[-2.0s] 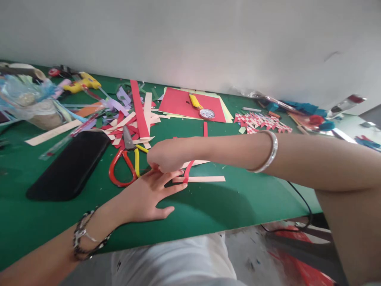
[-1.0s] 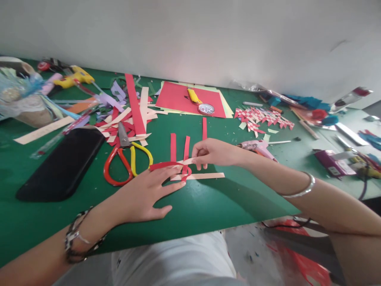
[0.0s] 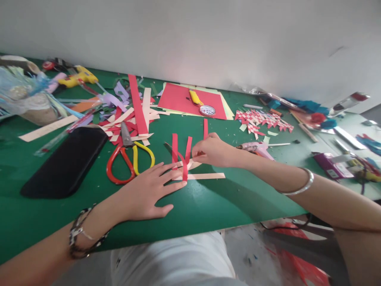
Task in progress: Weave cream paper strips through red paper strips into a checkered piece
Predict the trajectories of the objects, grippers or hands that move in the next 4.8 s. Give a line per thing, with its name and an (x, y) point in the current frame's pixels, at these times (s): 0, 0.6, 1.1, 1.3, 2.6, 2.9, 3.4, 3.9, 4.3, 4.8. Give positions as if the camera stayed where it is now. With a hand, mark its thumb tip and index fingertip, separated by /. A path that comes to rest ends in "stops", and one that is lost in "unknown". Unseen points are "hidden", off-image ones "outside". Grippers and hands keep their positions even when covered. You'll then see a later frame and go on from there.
curved red paper strip: (182, 158) (177, 163) (174, 159) (173, 158) (177, 155) (178, 155) (179, 155) (179, 154) (181, 154) (189, 155)
cream paper strip: (190, 160) (184, 159) (172, 162) (170, 163) (171, 163) (172, 162) (172, 162) (172, 162) (173, 160) (178, 160)
right hand: (196, 157)/(199, 163) (185, 156)/(184, 160) (168, 155)/(165, 158) (160, 155)/(155, 158) (168, 155)/(160, 154) (170, 153)/(163, 152) (170, 151)/(165, 152) (169, 152)/(164, 151) (173, 150)/(166, 150) (181, 151)/(178, 155)

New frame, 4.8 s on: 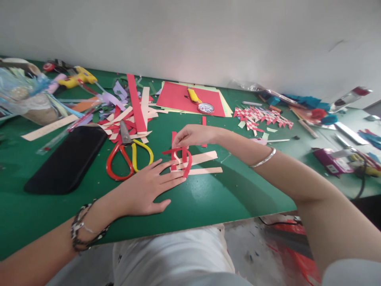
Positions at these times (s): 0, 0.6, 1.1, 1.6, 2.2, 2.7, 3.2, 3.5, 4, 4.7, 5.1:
curved red paper strip: (186, 152) (181, 150) (187, 147) (189, 150) (195, 152) (207, 164) (216, 182) (219, 176) (214, 165) (197, 157) (188, 149)
red paper strip: (185, 156) (185, 156) (185, 156) (185, 156) (181, 142) (180, 142) (179, 142) (179, 141) (179, 141) (179, 145) (178, 146)
red paper strip: (174, 153) (174, 153) (174, 153) (174, 153) (176, 143) (176, 144) stops
cream paper strip: (196, 159) (196, 159) (195, 163) (186, 166) (190, 164) (193, 163) (196, 162) (197, 162) (196, 147) (167, 157) (199, 159)
cream paper strip: (176, 156) (195, 158) (188, 159) (188, 160) (194, 158) (198, 157) (200, 157) (200, 156) (199, 157) hidden hidden
left hand: (167, 197)/(186, 180) (168, 197)/(186, 181) (167, 198)/(186, 182) (169, 195)/(187, 175) (193, 168)/(189, 171) (195, 167)/(191, 167) (194, 167)/(189, 167) (191, 162)/(185, 167) (188, 161)/(181, 167) (182, 163)/(176, 171) (184, 165)/(181, 164)
right hand: (179, 148)/(176, 152) (180, 160)/(195, 157) (187, 159)/(193, 160) (190, 163)/(196, 165) (197, 164)/(200, 166) (207, 166)/(200, 170) (206, 177)/(200, 179) (205, 182)/(202, 181) (200, 174)/(197, 174) (188, 165)/(185, 167) (186, 160)/(191, 170)

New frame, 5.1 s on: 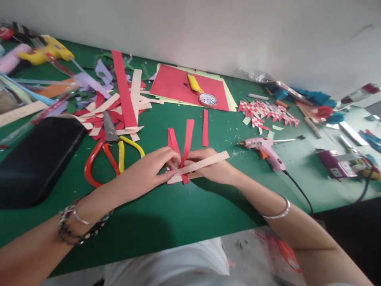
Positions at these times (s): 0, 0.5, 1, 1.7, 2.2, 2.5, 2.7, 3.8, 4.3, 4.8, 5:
curved red paper strip: (187, 149) (182, 152) (179, 155) (179, 155) (182, 149) (184, 151) (186, 150) stops
cream paper strip: (192, 176) (192, 176) (192, 176) (192, 176) (179, 179) stops
cream paper strip: (200, 164) (197, 166) (201, 174) (198, 167) (184, 170) (184, 170) (185, 170) (185, 170) (183, 171) stops
cream paper strip: hidden hidden (191, 163) (192, 168) (175, 166) (174, 167) (175, 167) hidden hidden hidden hidden
left hand: (182, 170)/(178, 168) (179, 172)/(175, 170) (177, 171)/(172, 173) (180, 170)/(176, 167) (174, 169)/(170, 170) (173, 168)/(169, 172) (175, 166)/(174, 168) (170, 166)/(170, 173) (171, 167)/(166, 172) (175, 164)/(169, 173) (176, 164)/(168, 171)
right hand: (184, 164)/(190, 175) (191, 159)/(182, 162) (196, 168)/(186, 157) (283, 171)/(209, 165) (191, 171)/(179, 166) (189, 173)/(181, 169) (190, 174)/(181, 169) (193, 175)/(183, 170) (193, 175)/(183, 171) (196, 175)/(180, 171) (195, 174)/(178, 174)

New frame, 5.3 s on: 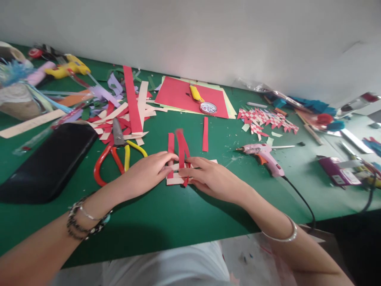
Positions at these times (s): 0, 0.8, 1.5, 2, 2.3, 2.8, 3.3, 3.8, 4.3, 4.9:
curved red paper strip: (188, 154) (188, 154) (188, 154) (188, 154) (188, 154) (188, 154) (187, 153) (187, 152) (196, 156) (210, 163)
red paper strip: (181, 153) (186, 151) (190, 160) (183, 145) stops
cream paper strip: (177, 175) (175, 168) (174, 165) (178, 163) (176, 162) (173, 161) (180, 152) (197, 154) (196, 173) (198, 177)
cream paper strip: (176, 167) (176, 167) (176, 167) (176, 167) (176, 167) (176, 167) (176, 167) (176, 167) (176, 167) (197, 161)
left hand: (174, 166)/(176, 166) (180, 169)/(168, 179) (179, 167)/(167, 178) (175, 160)/(173, 167) (171, 156)/(166, 166) (167, 154)/(156, 165) (165, 153)/(161, 159) (184, 160)/(182, 164) (183, 164)/(183, 169) (186, 158)/(178, 170)
right hand: (195, 178)/(181, 177) (194, 179)/(182, 178) (194, 179)/(182, 178) (194, 179)/(183, 175) (194, 179)/(184, 175) (193, 179)/(183, 175) (193, 179)/(182, 173) (192, 180)/(181, 171) (198, 183)/(184, 167) (196, 200)/(185, 184)

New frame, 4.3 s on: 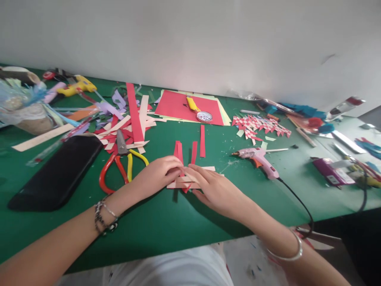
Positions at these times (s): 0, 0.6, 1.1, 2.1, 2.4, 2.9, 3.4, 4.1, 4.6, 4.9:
curved red paper strip: (193, 160) (205, 166) (207, 171) (187, 162) (182, 162) (185, 163) (184, 168) (184, 171) (183, 167) (184, 170)
red paper strip: (176, 152) (176, 152) (176, 152) (176, 152) (176, 152) (176, 152) (175, 160) (177, 158) stops
cream paper strip: (194, 178) (196, 181) (199, 180) (193, 179) (185, 180) (193, 180) stops
cream paper strip: (201, 168) (195, 166) (196, 166) (193, 166) (191, 167) (177, 170) (177, 171) (184, 169) (189, 167) (186, 168)
left hand: (182, 169)/(183, 174) (185, 164)/(178, 176) (181, 166)/(181, 169) (174, 189)/(183, 183) (173, 196)/(183, 184) (175, 208)/(184, 192) (180, 191)/(178, 167) (187, 190)/(179, 172) (186, 187)/(181, 170) (182, 187)/(181, 162)
right hand: (196, 187)/(183, 172) (195, 204)/(184, 188) (193, 207)/(179, 194) (192, 191)/(186, 177) (188, 195)/(181, 179) (193, 170)/(181, 169) (185, 167)/(183, 168) (183, 163)/(174, 158) (186, 155)/(177, 146) (184, 168)/(180, 158)

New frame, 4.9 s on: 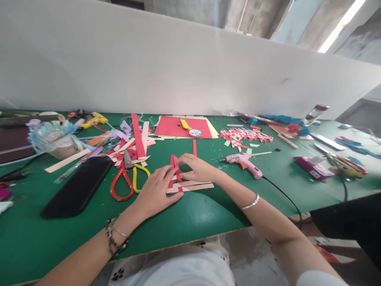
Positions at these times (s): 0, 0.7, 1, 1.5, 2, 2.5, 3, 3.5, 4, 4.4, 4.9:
cream paper strip: (181, 175) (173, 178) (173, 178) (176, 179) stops
left hand: (180, 192)/(178, 171) (174, 191)/(177, 175) (171, 193)/(173, 176) (172, 191)/(175, 180) (170, 186)/(169, 180) (172, 187)/(172, 181) (175, 188)/(175, 182) (172, 190)/(174, 187) (172, 191)/(174, 190) stops
right hand: (180, 175)/(177, 167) (183, 197)/(180, 181) (181, 200)/(181, 181) (182, 200)/(178, 180) (182, 195)/(180, 181) (183, 199)/(181, 183) (180, 197)/(180, 183) (184, 195)/(183, 184) stops

